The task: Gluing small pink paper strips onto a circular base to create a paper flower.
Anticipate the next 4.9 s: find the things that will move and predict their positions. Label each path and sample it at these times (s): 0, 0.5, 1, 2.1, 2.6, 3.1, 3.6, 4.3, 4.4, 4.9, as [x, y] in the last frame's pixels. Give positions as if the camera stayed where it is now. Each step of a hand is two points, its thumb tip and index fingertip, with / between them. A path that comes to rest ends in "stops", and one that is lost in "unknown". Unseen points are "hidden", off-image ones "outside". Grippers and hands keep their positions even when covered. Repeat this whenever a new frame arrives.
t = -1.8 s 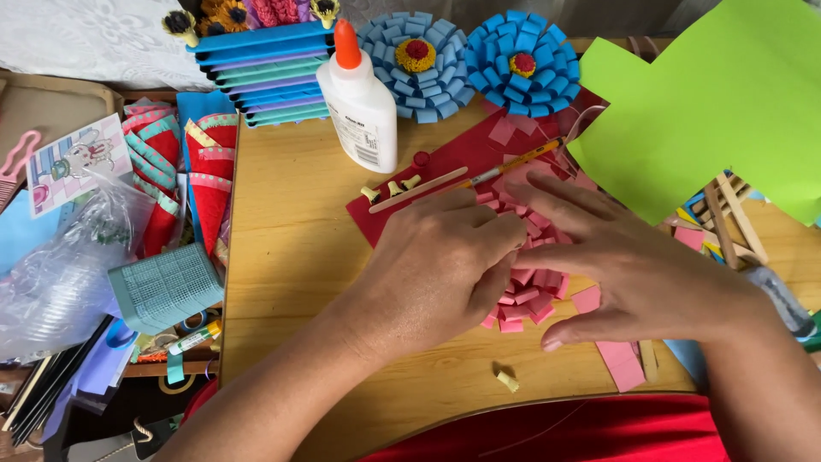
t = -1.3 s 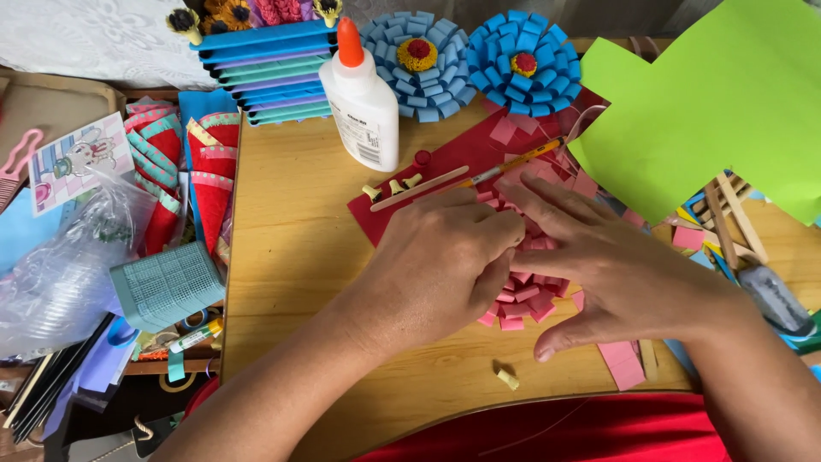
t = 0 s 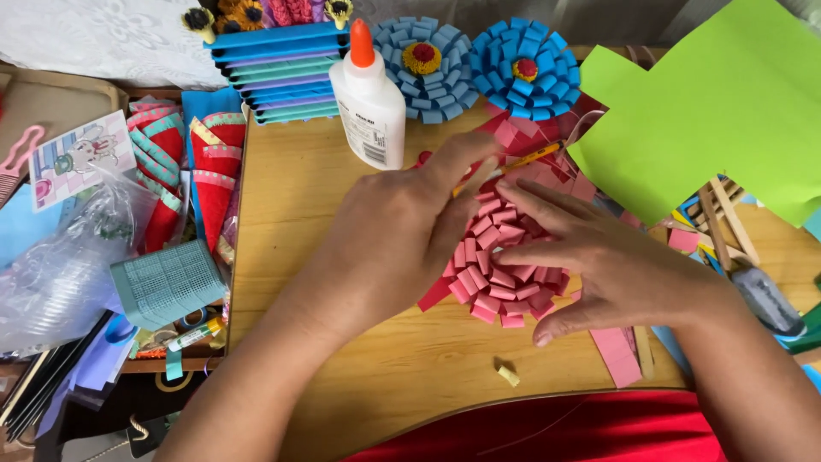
wooden craft stick: [480, 176] [517, 200] [453, 228] [461, 228] [454, 225] [447, 218] [437, 221] [460, 243] [464, 246] [484, 266]
left hand: [474, 197]/[493, 147] [512, 225]/[509, 248] [468, 248]/[467, 250] [478, 236]/[473, 243] [480, 232]/[472, 240] [470, 226]/[460, 238] [443, 239]/[441, 244] [472, 266]/[470, 267] [473, 268]/[473, 270] [500, 277]/[490, 279]
right hand: [537, 343]/[499, 262] [534, 343]/[491, 260] [535, 336]/[497, 259] [535, 335]/[497, 258] [534, 330]/[495, 257] [533, 330]/[497, 260] [535, 328]/[497, 260] [529, 321]/[495, 260] stops

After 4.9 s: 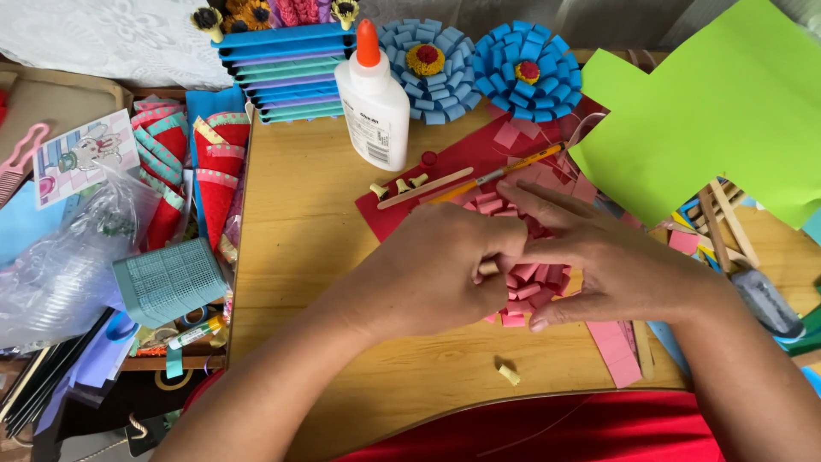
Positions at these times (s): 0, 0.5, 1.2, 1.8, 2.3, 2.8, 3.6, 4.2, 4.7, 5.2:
wooden craft stick: [488, 268] [469, 232] [485, 237] [496, 248] [499, 246] [502, 247] [502, 249] [505, 279] [502, 267] [499, 255]
left hand: [503, 280]/[494, 281] [491, 245]/[485, 249] [500, 252]/[506, 255] [492, 256]/[501, 254] [496, 252]/[503, 255] [494, 252]/[504, 256] [499, 252]/[507, 257] [511, 299]/[517, 295] [506, 281]/[514, 286] [496, 259]/[502, 259]
right hand: [530, 327]/[489, 263] [525, 328]/[491, 260] [537, 323]/[508, 256] [532, 327]/[497, 253] [529, 328]/[496, 256] [528, 336]/[499, 268] [531, 332]/[497, 265] [538, 336]/[493, 262] [538, 336]/[497, 267] [542, 345]/[508, 260]

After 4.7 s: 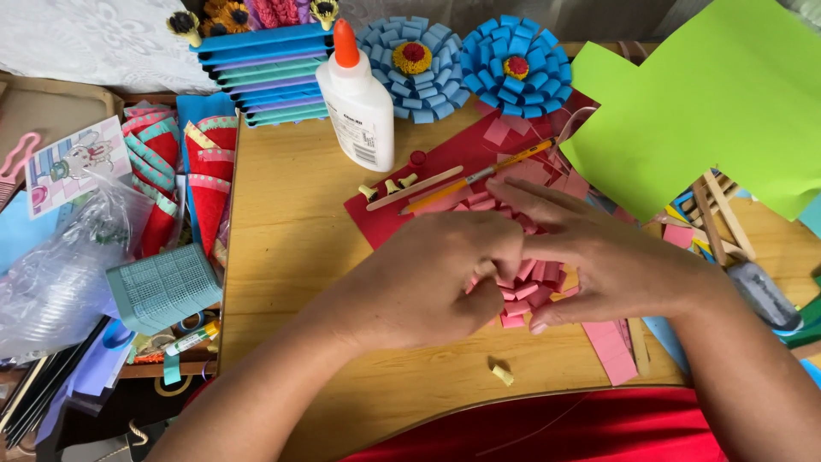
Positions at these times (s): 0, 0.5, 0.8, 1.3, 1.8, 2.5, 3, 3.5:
wooden craft stick: [488, 264] [486, 252] [488, 255] [493, 260] [489, 257] [466, 201] [477, 250] hidden
pink paper flower: [526, 269] [526, 269] [526, 269] [526, 269] [526, 269] [503, 258] [509, 266] [520, 258]
left hand: [492, 278]/[500, 284] [483, 257]/[489, 257] [487, 256]/[490, 260] [491, 265]/[495, 270] [497, 266]/[504, 266] [494, 206]/[447, 227] [488, 262]/[435, 293] [441, 231]/[413, 240]
right hand: [529, 333]/[487, 264] [533, 341]/[497, 257] [529, 344]/[500, 262] [528, 343]/[495, 262] [540, 321]/[506, 225] [544, 322]/[506, 185] [558, 265]/[533, 183] [752, 100]/[753, 108]

